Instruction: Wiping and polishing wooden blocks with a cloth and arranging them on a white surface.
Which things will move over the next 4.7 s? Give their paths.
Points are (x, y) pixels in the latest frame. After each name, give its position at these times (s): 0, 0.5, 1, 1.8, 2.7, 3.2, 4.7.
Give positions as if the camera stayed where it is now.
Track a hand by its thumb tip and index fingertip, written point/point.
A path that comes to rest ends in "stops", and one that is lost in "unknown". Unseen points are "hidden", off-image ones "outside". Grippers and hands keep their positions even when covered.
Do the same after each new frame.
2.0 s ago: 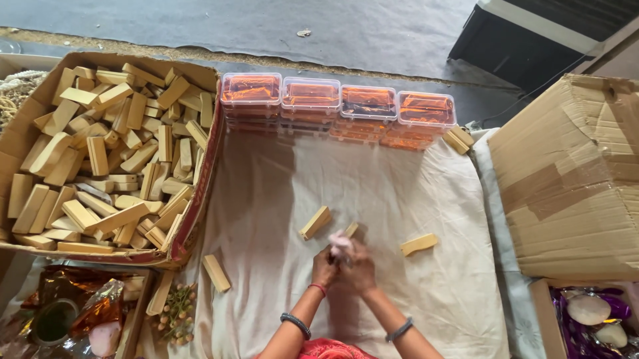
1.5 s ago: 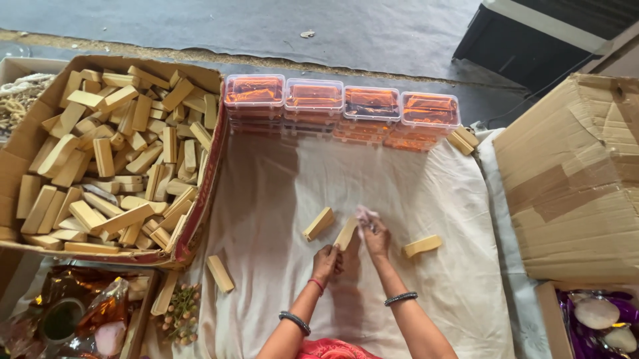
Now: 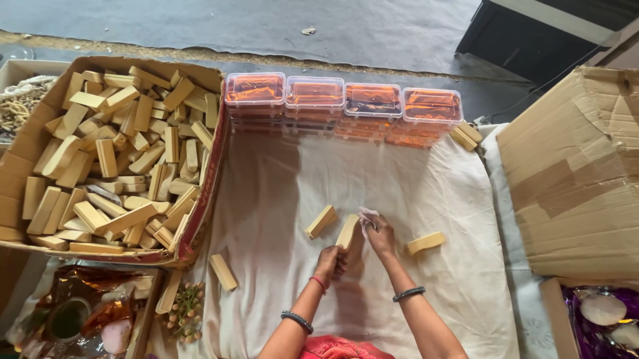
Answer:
pink cloth: (367, 218) (351, 263) (357, 217) (358, 245) (375, 233) (353, 262) (368, 263)
light wooden block: (346, 232) (347, 233) (348, 237) (361, 241) (360, 265) (355, 246) (348, 260)
left hand: (341, 245)/(346, 252) (338, 242)/(339, 251) (346, 248)/(346, 256) (347, 248)/(357, 253) (352, 252)/(363, 266) (334, 246)/(359, 252) (336, 246)/(351, 259)
right hand: (368, 221)/(365, 210) (347, 265)/(344, 256) (354, 226)/(354, 217) (349, 264)/(350, 249) (366, 236)/(369, 235) (351, 278)/(352, 264) (357, 277)/(361, 268)

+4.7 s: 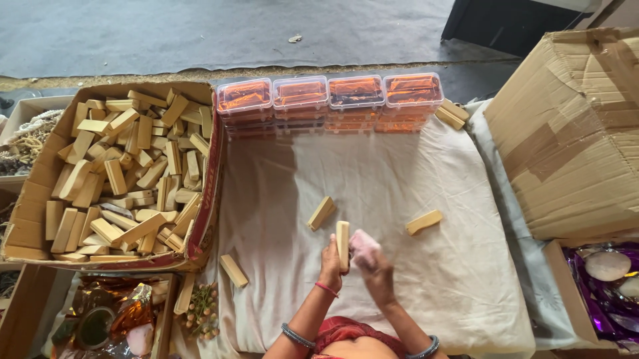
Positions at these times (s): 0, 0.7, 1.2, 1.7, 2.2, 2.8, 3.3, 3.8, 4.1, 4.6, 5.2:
pink cloth: (363, 246) (363, 222) (352, 256) (343, 254) (358, 228) (374, 264) (400, 229) (401, 237) (378, 216) (346, 234) (359, 219)
light wooden block: (342, 245) (348, 246) (334, 251) (335, 246) (354, 265) (359, 246) (397, 206) (387, 199) stops
light wooden block: (319, 211) (319, 211) (319, 211) (319, 211) (319, 211) (319, 211) (326, 209) (336, 225) (353, 238) (355, 232) (356, 237)
left hand: (331, 234)/(348, 245) (349, 237)/(351, 229) (325, 231)/(324, 226) (321, 233)/(337, 226) (363, 245)/(368, 244) (343, 236)/(335, 232) (326, 220)/(314, 212) (333, 232)/(333, 240) (351, 252)/(346, 238) (352, 256)/(349, 251) (362, 246)/(349, 236)
right hand: (354, 260)/(357, 252) (358, 232)/(359, 226) (336, 269)/(343, 254) (343, 272)/(342, 258) (357, 232)/(358, 225) (362, 256)/(359, 256) (395, 213)/(397, 213) (404, 227)/(401, 229) (375, 226)/(378, 210) (348, 253)/(341, 238) (356, 231)/(353, 217)

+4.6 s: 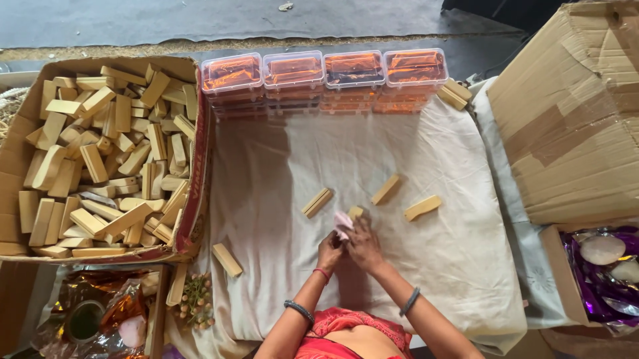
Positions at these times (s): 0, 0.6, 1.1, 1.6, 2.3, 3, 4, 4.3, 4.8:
pink cloth: (342, 222) (356, 208) (358, 213) (367, 207) (337, 217) (331, 236) (340, 214) (347, 219) (357, 218)
light wooden block: (351, 218) (353, 225) (346, 219) (339, 214) (337, 217) (334, 220) (334, 224) (336, 231) (347, 229)
left hand: (348, 243)/(345, 238) (359, 234)/(345, 223) (350, 237)/(345, 215) (333, 219)/(343, 222) (328, 218)/(337, 230) (323, 221)/(332, 225) (327, 219)/(334, 237) (330, 224)/(333, 239) (337, 219)/(350, 219)
right hand: (345, 242)/(338, 226) (352, 219)/(350, 205) (354, 229)/(355, 209) (368, 217)/(363, 202) (340, 224)/(334, 210) (335, 253)/(328, 235) (346, 230)/(336, 212) (341, 212)/(335, 212) (352, 217)/(357, 203)

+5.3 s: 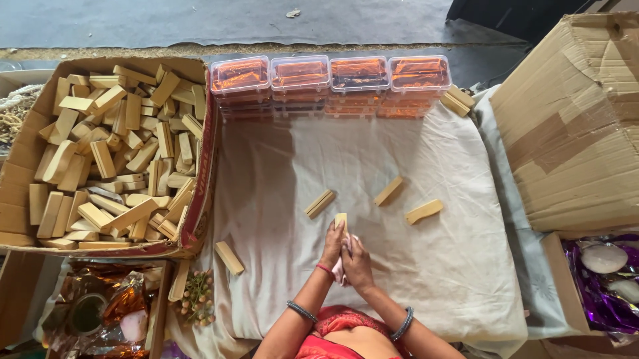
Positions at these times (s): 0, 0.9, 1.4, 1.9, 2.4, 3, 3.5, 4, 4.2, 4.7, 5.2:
pink cloth: (343, 255) (349, 224) (356, 269) (388, 252) (390, 250) (348, 229) (353, 228) (332, 230) (330, 233) (343, 220) (330, 225)
light wooden block: (341, 228) (346, 232) (348, 233) (383, 224) stops
light wooden block: (319, 203) (319, 203) (319, 203) (323, 203) (332, 211) (337, 233) (339, 227) (340, 221) (339, 221) (332, 225) (335, 220)
left hand: (341, 220)/(346, 218) (335, 221)/(357, 218) (348, 226)/(348, 218) (321, 216)/(306, 200) (322, 222)/(320, 217) (334, 243)/(331, 233) (333, 236)/(329, 231) (334, 242)/(330, 231) (331, 241)/(329, 234) (328, 234)/(324, 220) (331, 238)/(327, 224)
right hand: (345, 243)/(348, 232) (344, 234)/(348, 215) (353, 249)/(349, 247) (379, 241)/(392, 230) (379, 239)/(389, 226) (350, 243)/(350, 222) (354, 227)/(355, 209) (343, 244)/(334, 223) (339, 250)/(326, 235) (347, 229)/(341, 207) (333, 246)/(324, 224)

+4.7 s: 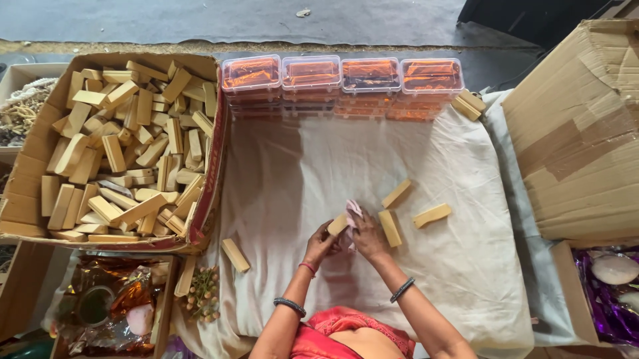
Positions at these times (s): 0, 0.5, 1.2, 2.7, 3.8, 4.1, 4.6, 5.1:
pink cloth: (351, 219) (338, 224) (351, 220) (358, 209) (335, 228) (334, 230) (348, 205) (344, 213)
light wooden block: (339, 224) (343, 219) (340, 227) (345, 226) (344, 223) (342, 223) (341, 228) (341, 241)
left hand: (335, 233)/(332, 219) (339, 237)/(335, 223) (340, 236)/(338, 224) (335, 231)/(343, 231) (332, 229)/(340, 228) (327, 225)/(341, 229) (334, 233)/(342, 231) (341, 228)/(346, 235)
right hand: (355, 228)/(350, 207) (340, 245)/(332, 223) (351, 234)/(345, 208) (357, 221)/(359, 210) (340, 244)/(336, 226) (340, 248)/(334, 231) (343, 214)/(340, 203) (344, 218)/(346, 208)

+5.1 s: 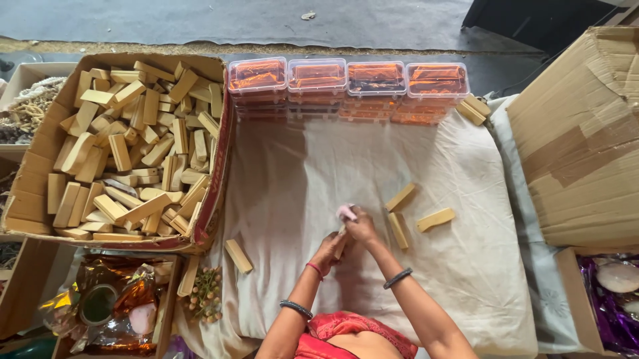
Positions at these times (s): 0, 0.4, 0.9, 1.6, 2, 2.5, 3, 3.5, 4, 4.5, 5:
pink cloth: (345, 213) (347, 213) (356, 233) (357, 218) (350, 240) (354, 213) (343, 250) (366, 232) (361, 212) (356, 224) (352, 224)
light wooden block: (341, 242) (338, 235) (335, 233) (341, 231) (342, 231) (346, 236) (335, 234) (334, 225) (350, 240) (342, 237) (343, 242)
left hand: (342, 229)/(347, 236) (336, 219)/(345, 226) (331, 218)/(342, 226) (336, 218)/(347, 217) (335, 219)/(345, 217) (344, 217)/(352, 223) (327, 217)/(331, 217) (325, 215)/(334, 210) (352, 224)/(357, 236) (336, 219)/(345, 220) (338, 219)/(350, 222)
right hand: (345, 219)/(347, 208) (342, 224)/(345, 210) (354, 252)/(350, 235) (351, 228)/(355, 219) (350, 258)/(344, 240) (352, 221)/(353, 211) (345, 265)/(340, 248) (362, 249)/(359, 231) (357, 218)/(360, 206) (352, 236)/(354, 221) (352, 240)/(347, 223)

